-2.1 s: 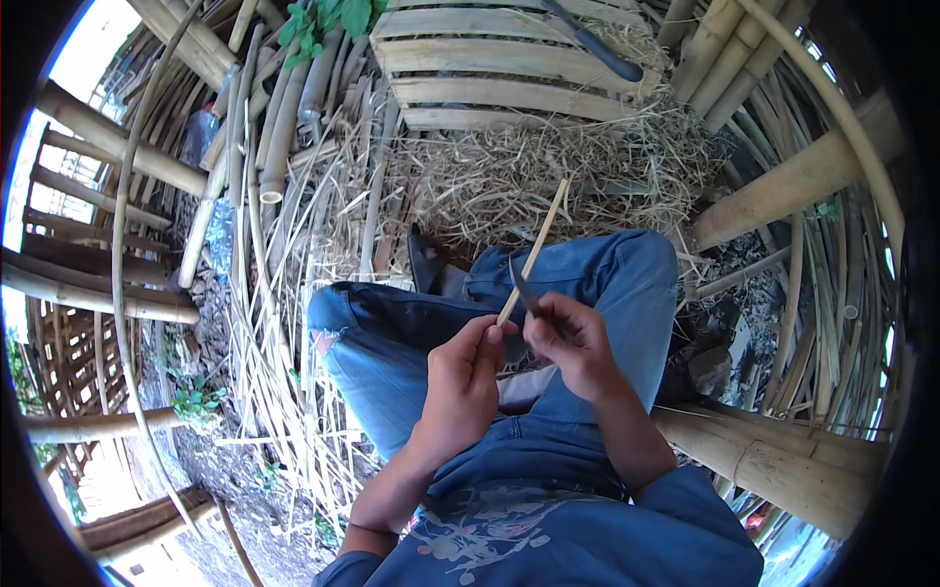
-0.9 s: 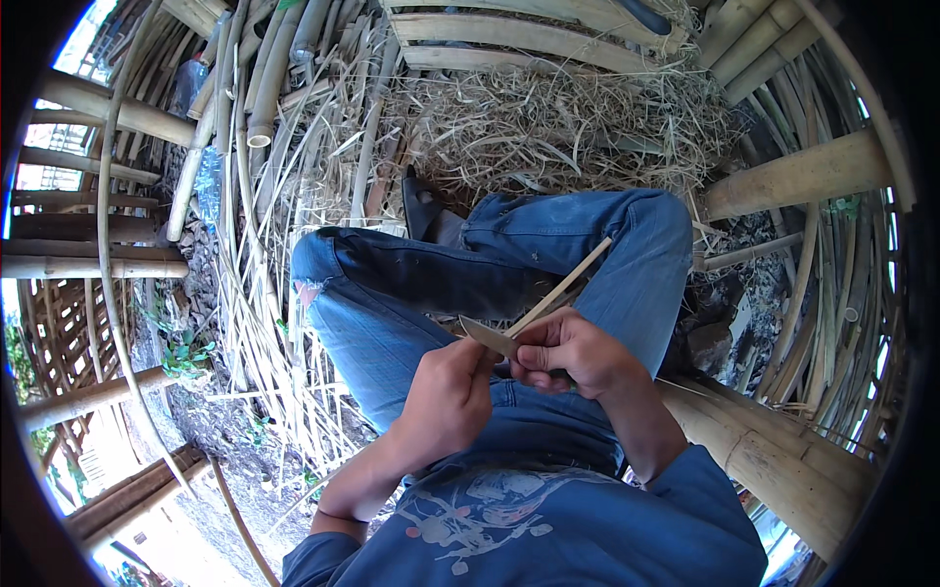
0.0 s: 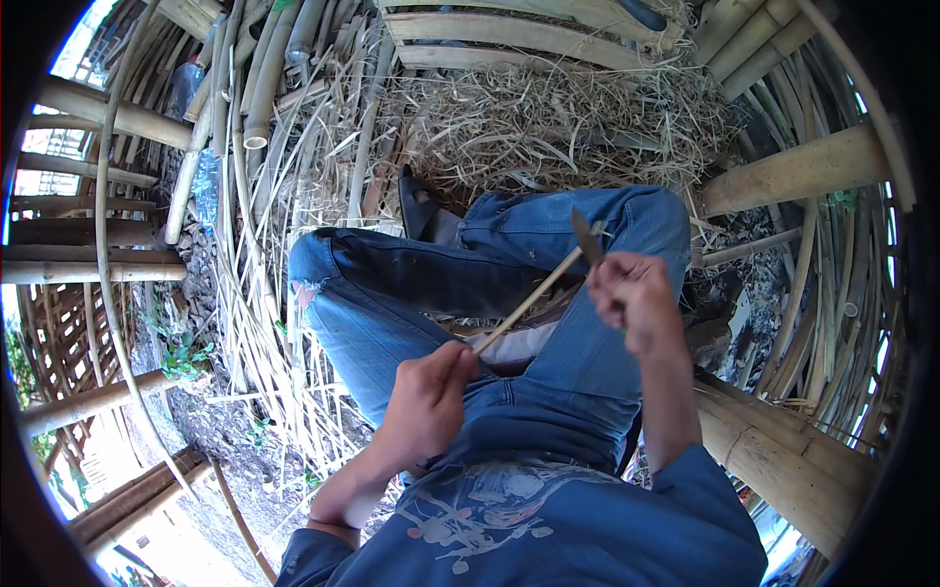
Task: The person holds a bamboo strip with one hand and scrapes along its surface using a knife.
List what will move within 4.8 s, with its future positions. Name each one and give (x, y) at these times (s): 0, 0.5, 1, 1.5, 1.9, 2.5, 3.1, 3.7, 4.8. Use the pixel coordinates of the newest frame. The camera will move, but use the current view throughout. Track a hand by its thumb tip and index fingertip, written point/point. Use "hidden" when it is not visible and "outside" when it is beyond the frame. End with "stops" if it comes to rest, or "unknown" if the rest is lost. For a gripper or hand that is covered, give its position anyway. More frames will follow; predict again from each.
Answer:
thin bamboo strip: (526, 304) (522, 291) (524, 280) (524, 287) (503, 309) (500, 287) (507, 287) (503, 305) (493, 298)
small knife with green handle: (592, 249) (486, 344) (492, 338) (512, 320) (550, 255) (473, 347) (497, 318) (544, 254) (470, 357)
left hand: (465, 355)/(471, 370) (473, 343)/(488, 350) (479, 359)/(492, 358) (480, 367)/(483, 345) (467, 371)/(477, 359) (460, 361)/(478, 358) (474, 367)/(476, 364) (473, 379)/(474, 374) (454, 360)/(473, 373)
right hand: (596, 267)/(592, 287) (493, 356)/(505, 357) (491, 353)/(513, 347) (511, 335)/(544, 338) (554, 264)/(576, 284) (472, 364)/(506, 358) (494, 333)/(531, 334) (546, 263)/(572, 282) (459, 372)/(499, 357)

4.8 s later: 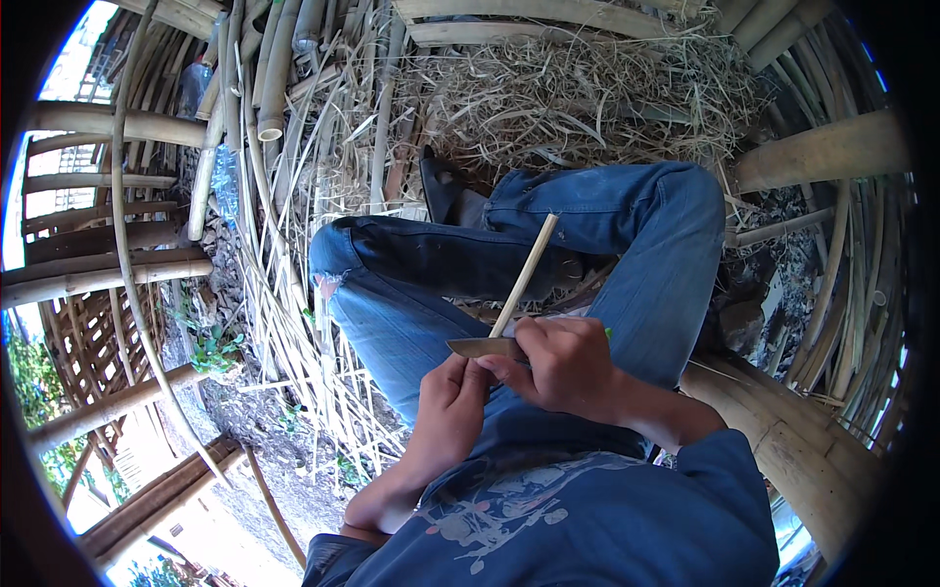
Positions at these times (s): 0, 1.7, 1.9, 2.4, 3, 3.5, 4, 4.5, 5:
thin bamboo strip: (520, 285) (526, 294) (528, 294) (530, 295) (528, 304) (497, 314) (516, 310) (526, 318) (524, 324)
small knife with green handle: (496, 348) (512, 350) (519, 342) (550, 305) (568, 282) (626, 209) (509, 333) (524, 329) (509, 350)
left hand: (480, 351)/(501, 364) (480, 347)/(496, 385) (481, 345)/(495, 389) (481, 350)/(495, 398) (483, 357)/(496, 405) (460, 365)/(479, 405) (471, 365)/(485, 400) (474, 376)/(481, 409) (476, 373)/(488, 420)
right hand: (485, 364)/(527, 347) (506, 361)/(544, 350) (510, 355)/(552, 343) (538, 321)/(591, 316) (553, 295)/(607, 295) (629, 220)/(637, 236) (520, 339)/(517, 360) (543, 324)/(538, 335) (530, 345)/(523, 358)

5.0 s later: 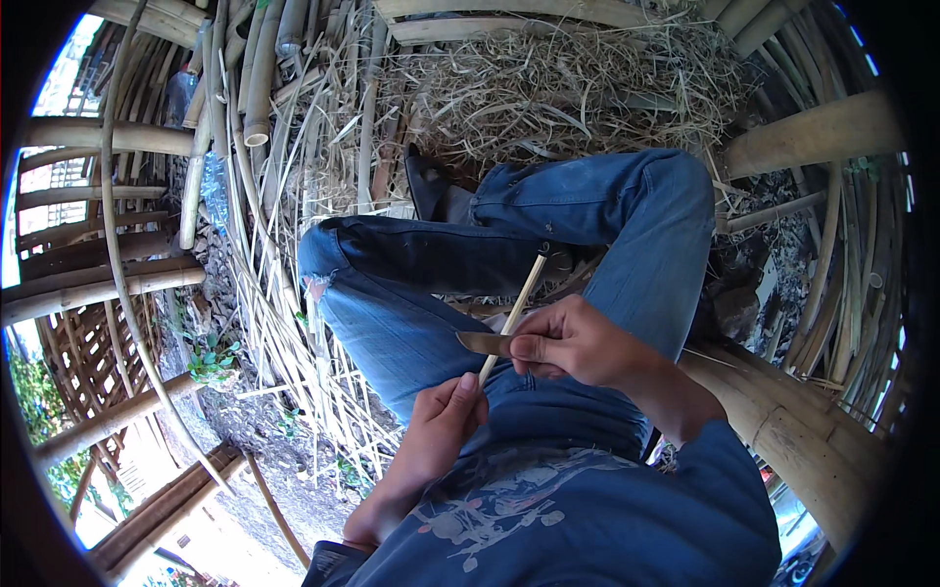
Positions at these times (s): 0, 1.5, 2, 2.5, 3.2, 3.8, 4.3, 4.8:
thin bamboo strip: (513, 318) (528, 372) (516, 337) (491, 311) (516, 309) (507, 309) (519, 312) (507, 325)
small knife with green handle: (498, 345) (586, 220) (515, 337) (557, 262) (517, 315) (496, 327) (497, 346) (592, 221)
left hand: (465, 370)/(480, 416) (477, 403)/(476, 453) (475, 381)/(483, 432) (463, 368)/(481, 404) (474, 373)/(485, 383) (470, 374)/(470, 364) (478, 378)/(477, 367) (464, 386)/(464, 379)
right hand: (518, 339)/(512, 353) (592, 233)/(594, 264) (526, 334)/(528, 358) (566, 271)/(565, 297) (530, 309)/(526, 327) (501, 334)/(507, 357) (506, 342)/(507, 361) (589, 241)/(585, 260)

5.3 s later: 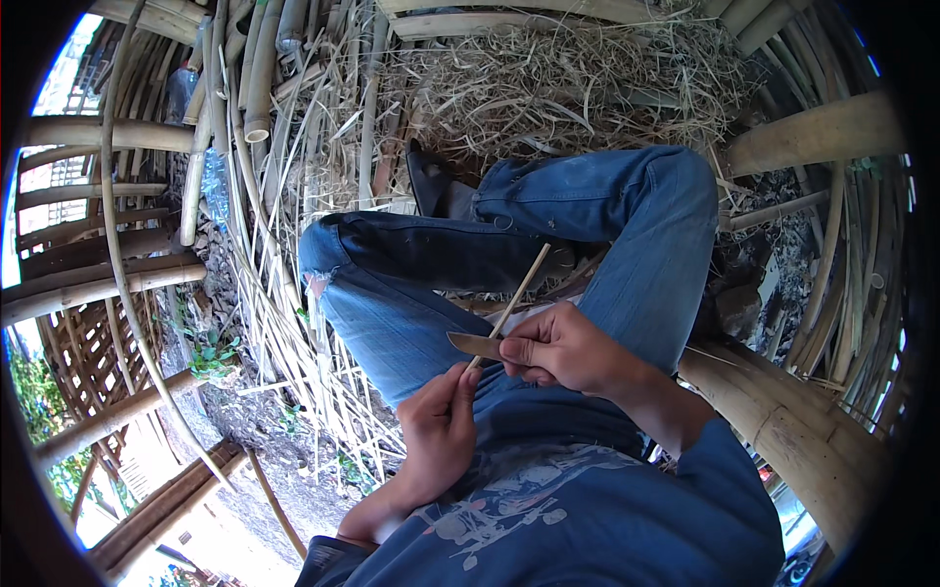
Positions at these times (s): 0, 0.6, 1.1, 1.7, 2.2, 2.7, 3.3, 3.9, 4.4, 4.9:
thin bamboo strip: (510, 308) (506, 314) (500, 300) (503, 295) (537, 296) (573, 277) (558, 255) (544, 260) (552, 254) (537, 262)
small knife with green handle: (489, 348) (614, 176) (488, 335) (550, 249) (588, 215) (662, 158) (498, 362) (551, 280) (500, 352) (556, 263)
left hand: (471, 375)/(474, 372) (462, 377)/(467, 378) (462, 368)/(468, 370) (473, 359)/(487, 362) (499, 360)/(519, 363) (501, 374)/(517, 371) (486, 371)/(498, 374) (481, 370)/(495, 372) (485, 371)/(495, 370) (480, 370)/(489, 366)
right hand: (498, 342)/(501, 367) (606, 200)/(598, 217) (495, 338)/(497, 357) (543, 257)/(536, 275) (566, 234)/(549, 244) (641, 161)/(626, 179) (506, 367)/(509, 391) (558, 299)/(560, 325) (507, 355)/(517, 379) (564, 285)/(565, 312)

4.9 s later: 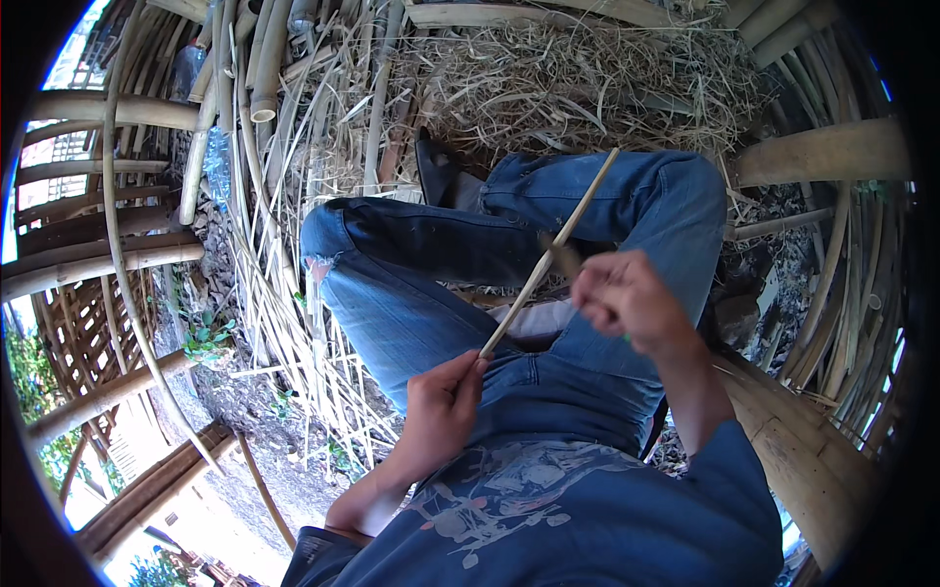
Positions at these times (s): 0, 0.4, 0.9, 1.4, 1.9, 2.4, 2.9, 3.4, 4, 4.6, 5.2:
thin bamboo strip: (546, 258) (555, 247) (552, 251) (545, 247) (552, 247) (472, 281) (522, 261) (544, 275) (544, 265) (555, 260) (503, 281)
small knife with green handle: (567, 261) (499, 348) (491, 354) (518, 311) (539, 290) (733, 161) (495, 321) (527, 311) (541, 286) (521, 324) (607, 221)
left hand: (483, 365)/(492, 361) (484, 368)/(487, 362) (475, 369)/(482, 358) (477, 365)/(479, 348) (478, 369)/(479, 351) (421, 382)/(425, 382) (453, 377)/(463, 381) (465, 384)/(474, 385) (465, 376)/(477, 383) (487, 352)/(498, 368) (446, 362)/(448, 395)
right hand: (573, 284)/(573, 311) (510, 347)/(517, 372) (508, 350)/(514, 374) (525, 317)/(530, 343) (553, 293)/(554, 315) (714, 176)/(710, 197) (506, 328)/(514, 353) (536, 313)/(542, 337) (549, 290)/(552, 312) (526, 333)/(519, 333) (632, 230)/(626, 241)

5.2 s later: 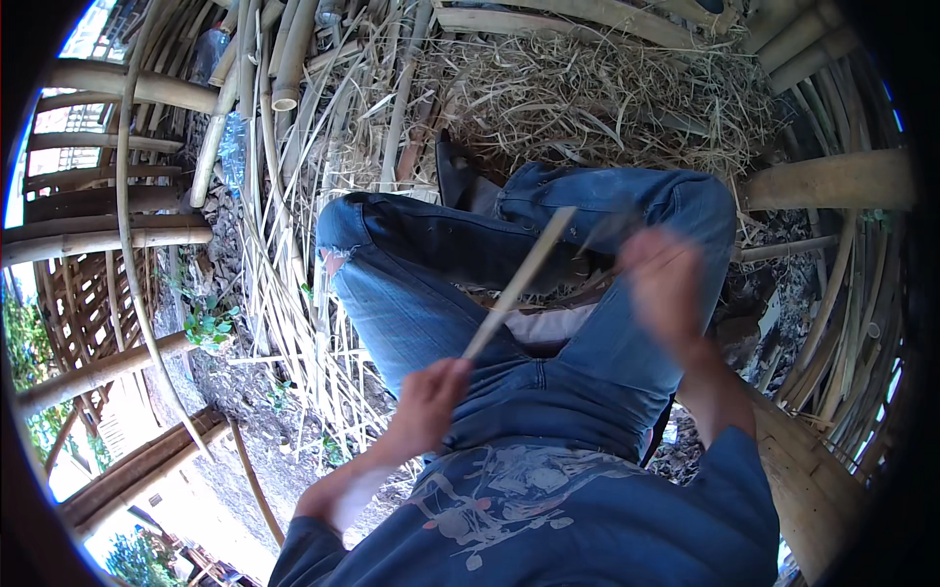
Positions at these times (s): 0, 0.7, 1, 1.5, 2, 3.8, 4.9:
thin bamboo strip: (515, 286) (532, 261) (544, 264) (547, 267) (543, 280) (532, 285) (534, 264)
small knife with green handle: (620, 235) (504, 328) (513, 327) (522, 322) (556, 302) (545, 263) (506, 322)
left hand: (454, 362)/(453, 395) (483, 356)/(478, 376) (492, 361)/(487, 375) (494, 361)/(485, 378) (485, 370)/(475, 388) (491, 377)/(490, 398) (482, 362)/(482, 372)
right hand: (643, 244)/(637, 254) (498, 346)/(517, 341) (506, 338)/(531, 329) (516, 330)/(551, 326) (549, 308)/(586, 310) (543, 281)/(585, 290) (514, 327)/(557, 322)

